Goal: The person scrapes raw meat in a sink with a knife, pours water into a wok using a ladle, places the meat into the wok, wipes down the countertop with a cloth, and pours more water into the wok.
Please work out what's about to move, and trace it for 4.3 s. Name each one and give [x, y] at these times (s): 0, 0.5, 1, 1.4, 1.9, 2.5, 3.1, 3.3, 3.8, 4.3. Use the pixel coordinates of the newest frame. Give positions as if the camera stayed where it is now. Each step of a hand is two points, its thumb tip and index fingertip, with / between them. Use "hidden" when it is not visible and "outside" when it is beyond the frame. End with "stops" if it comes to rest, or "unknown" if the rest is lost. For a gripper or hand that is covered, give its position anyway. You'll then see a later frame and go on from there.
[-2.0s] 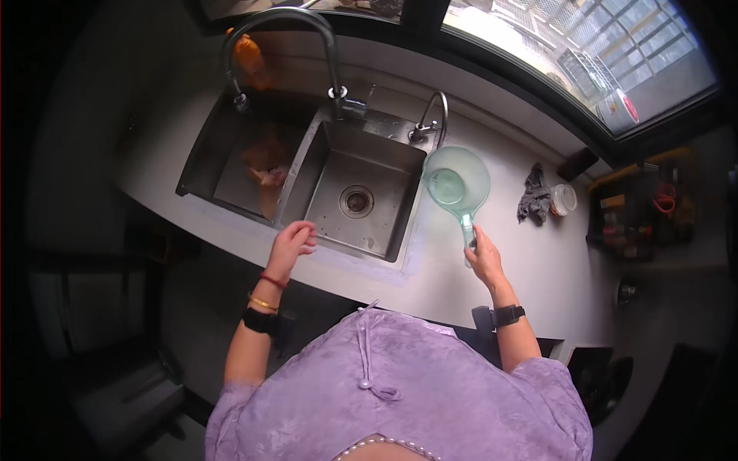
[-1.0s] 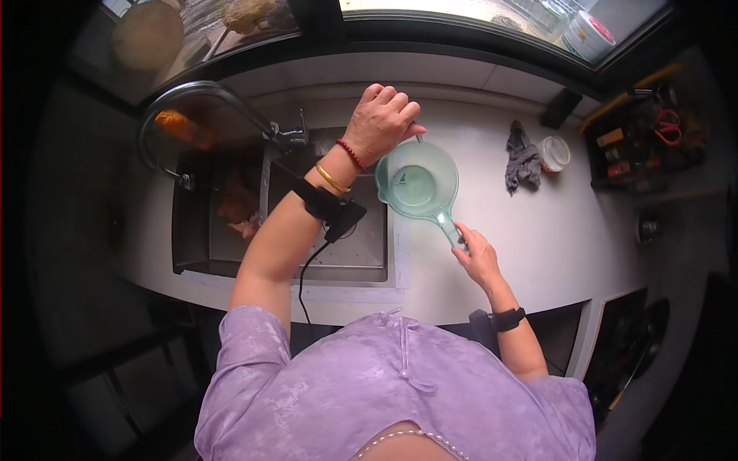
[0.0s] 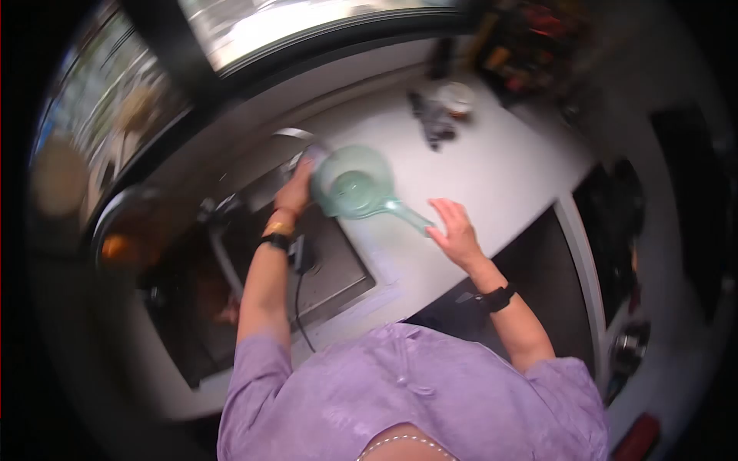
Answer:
dark cleaver: hidden hidden [622, 379] [622, 379] [622, 379] [622, 379] [628, 372] [639, 377] [639, 354] [557, 256]
left hand: [302, 183]/[309, 164] [326, 264]/[327, 259] [542, 324]/[541, 322] [578, 322]/[578, 321] [608, 313]/[607, 312] [609, 347]/[608, 346] [594, 371]/[593, 369] [576, 374]/[575, 372] [481, 396]/[479, 394] [421, 399]/[418, 396]
right hand: [430, 229]/[432, 202] [527, 319]/[530, 309] [586, 386]/[589, 383] [597, 405]/[597, 404] [617, 400]/[617, 402] [619, 388]/[620, 389] [628, 382]/[627, 384] [630, 387]/[626, 390] [619, 368]/[617, 368] [552, 298]/[552, 301]

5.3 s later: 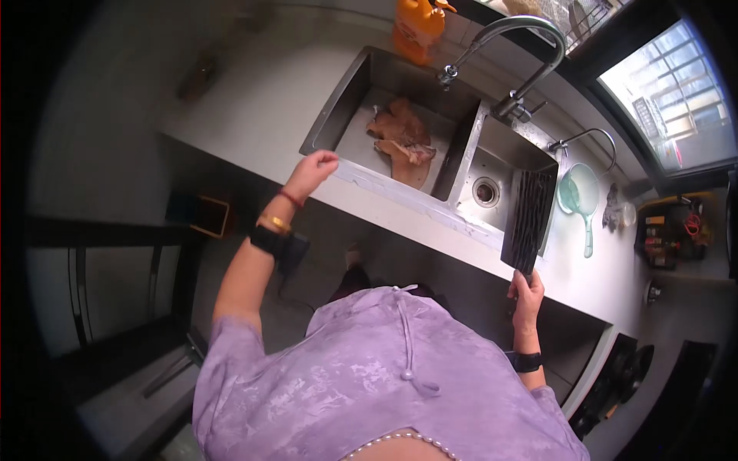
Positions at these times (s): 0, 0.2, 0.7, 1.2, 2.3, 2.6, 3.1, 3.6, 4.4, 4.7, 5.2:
dark cleaver: [527, 221] [514, 217] [484, 181] [459, 172] [388, 126] [396, 123] [426, 128] [430, 127] [434, 145] [430, 136] [393, 127]
raw skin-on meat piece: [398, 122] [398, 122] [398, 122] [405, 111] [400, 78] [396, 72] [392, 71] [399, 87] [386, 127] [391, 121] [393, 97]
left hand: [335, 164]/[337, 160] [360, 123]/[360, 122] [370, 115]/[359, 114] [392, 139]/[390, 144] [378, 112]/[391, 116] [377, 104]/[392, 112] [376, 106]/[390, 115] [386, 108]/[393, 120] [376, 132]/[372, 132] [378, 132]/[369, 129] [388, 123]/[394, 126]
right hand: [517, 272]/[516, 273] [510, 262]/[509, 264] [494, 205]/[493, 204] [460, 174]/[461, 177] [421, 142]/[425, 137] [422, 139]/[425, 137] [439, 147]/[441, 147] [444, 144]/[445, 149] [444, 151]/[447, 157] [438, 144]/[441, 149] [418, 144]/[421, 134]

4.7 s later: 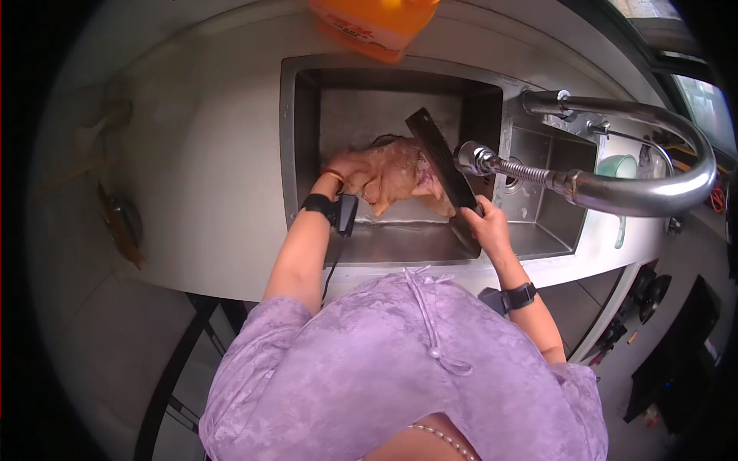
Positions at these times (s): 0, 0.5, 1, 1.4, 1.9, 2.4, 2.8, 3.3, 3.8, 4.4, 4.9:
dark cleaver: [441, 159] [394, 187] [388, 194] [372, 209] [376, 206] [382, 197] [423, 160] [442, 155] [403, 145] [376, 163] [401, 128]
raw skin-on meat piece: [386, 171] [395, 221] [406, 238] [414, 217] [397, 199] [401, 206] [383, 179] [362, 160] [368, 151] [388, 165] [397, 174]
left hand: [370, 168]/[354, 156] [392, 215]/[398, 200] [391, 230]/[402, 212] [398, 230]/[409, 212] [392, 221]/[392, 203] [384, 217]/[390, 200] [359, 183]/[369, 167] [344, 147]/[334, 150] [365, 154]/[365, 142] [380, 171]/[385, 159] [385, 175]/[392, 163]
right hand: [464, 212]/[467, 209] [441, 234]/[440, 215] [444, 239]/[443, 222] [441, 249]/[435, 232] [440, 250]/[437, 230] [442, 243]/[438, 224] [457, 214]/[460, 195] [464, 209]/[467, 196] [434, 192]/[436, 179] [426, 200]/[424, 180] [443, 176]/[447, 164]

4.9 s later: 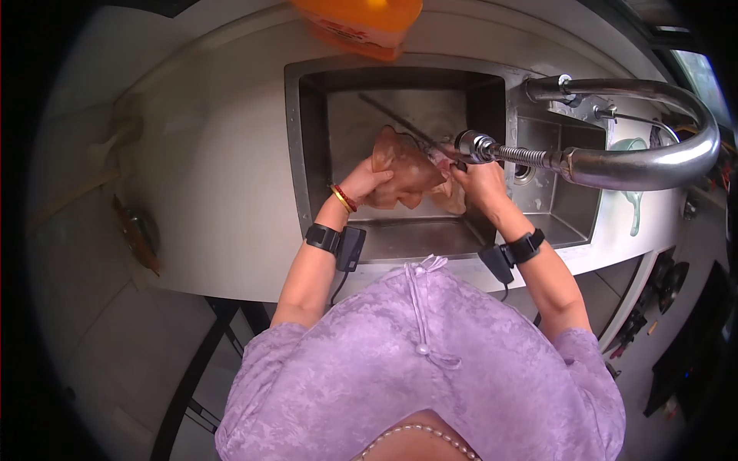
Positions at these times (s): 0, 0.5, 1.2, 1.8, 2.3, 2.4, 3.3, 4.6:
dark cleaver: [406, 124] [383, 141] [429, 130] [406, 140] [377, 149] [386, 135] [386, 137] [443, 126]
raw skin-on meat piece: [404, 169] [405, 169] [383, 148] [382, 197] [390, 183] [390, 183] [391, 183] [398, 159]
left hand: [393, 172]/[400, 159] [398, 172]/[401, 162] [372, 136]/[357, 108] [381, 175]/[384, 170] [376, 156]/[389, 147] [384, 154]/[397, 147] [377, 152]/[392, 133] [365, 157]/[350, 159]
right hand: [451, 169]/[454, 157] [437, 182]/[437, 162] [461, 176]/[469, 171] [441, 187]/[444, 175] [433, 184]/[427, 166] [435, 176]/[434, 155] [440, 178]/[439, 159] [479, 189]/[485, 173]

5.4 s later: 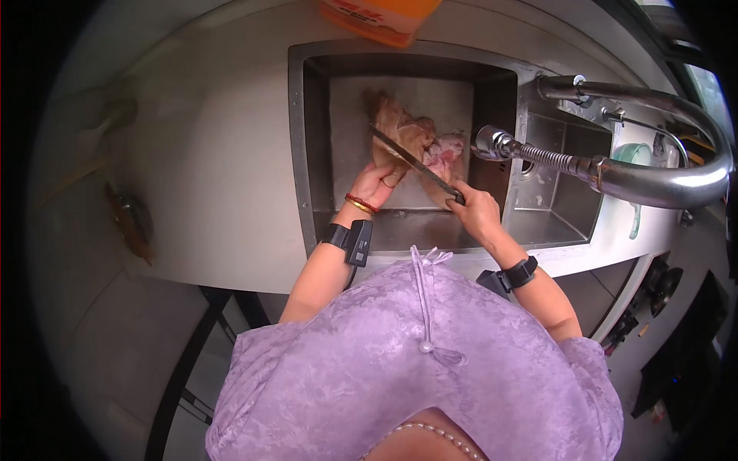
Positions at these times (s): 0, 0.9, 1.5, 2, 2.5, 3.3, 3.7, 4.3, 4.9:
dark cleaver: [411, 159] [395, 113] [404, 145] [403, 136] [408, 136] [414, 141] [415, 143] [463, 135] [459, 154]
raw skin-on meat piece: [398, 138] [393, 148] [383, 137] [376, 137] [377, 131] [368, 119] stops
raw skin-on meat piece: [443, 167] [443, 167] [443, 167] [443, 167] [443, 167] [443, 167] [443, 167] [440, 171] [419, 158]
left hand: [392, 165]/[396, 151] [381, 167]/[387, 157] [375, 158]/[373, 152] [372, 150]/[375, 141] [371, 144]/[374, 134] [369, 135]/[371, 134] [363, 124]/[371, 124] [430, 181]/[425, 158] [394, 130]/[387, 131]
right hand: [452, 203]/[452, 187] [427, 153]/[428, 137] [440, 165]/[444, 162] [445, 162]/[449, 154] [450, 158]/[453, 153] [447, 170]/[452, 157] [450, 174]/[453, 168] [487, 186]/[489, 180] [484, 199]/[487, 195]

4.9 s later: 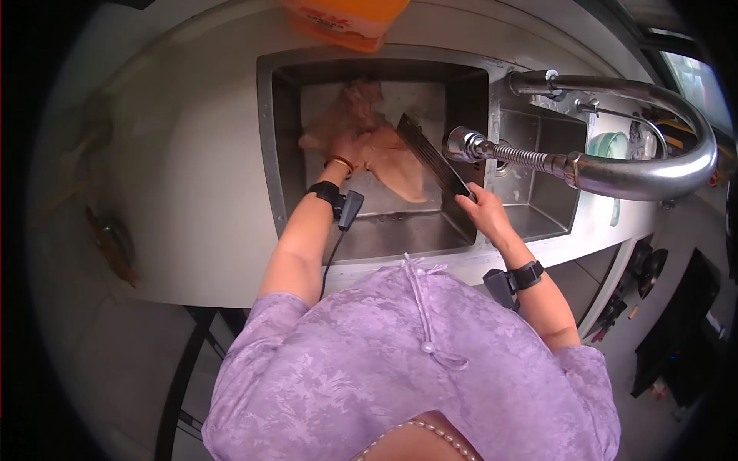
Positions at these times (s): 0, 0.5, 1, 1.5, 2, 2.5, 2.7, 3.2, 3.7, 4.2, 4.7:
dark cleaver: [432, 156] [404, 163] [404, 156] [368, 165] [376, 167] [379, 162] [386, 166] [402, 164] [435, 156] [423, 159] [396, 179]
raw skin-on meat piece: [392, 163] [385, 177] [378, 169] [368, 171] [367, 171] [366, 184] [365, 183] [370, 177] [388, 167] [365, 184] [388, 203]
left hand: [366, 135]/[359, 137] [384, 192]/[386, 197] [378, 179]/[385, 172] [372, 194]/[372, 190] [373, 197]/[375, 192] [355, 197]/[346, 181] [338, 153]/[319, 141] [350, 144]/[354, 147] [400, 141]/[394, 137] [339, 167]/[341, 171] [377, 192]/[377, 193]
right hand: [460, 199]/[463, 195] [444, 197]/[447, 187] [441, 197]/[442, 183] [414, 191]/[410, 177] [425, 196]/[420, 183] [418, 198]/[413, 184] [419, 202]/[421, 188] [430, 206]/[436, 196] [448, 202]/[451, 197] [441, 204]/[442, 197] [431, 217]/[429, 202]

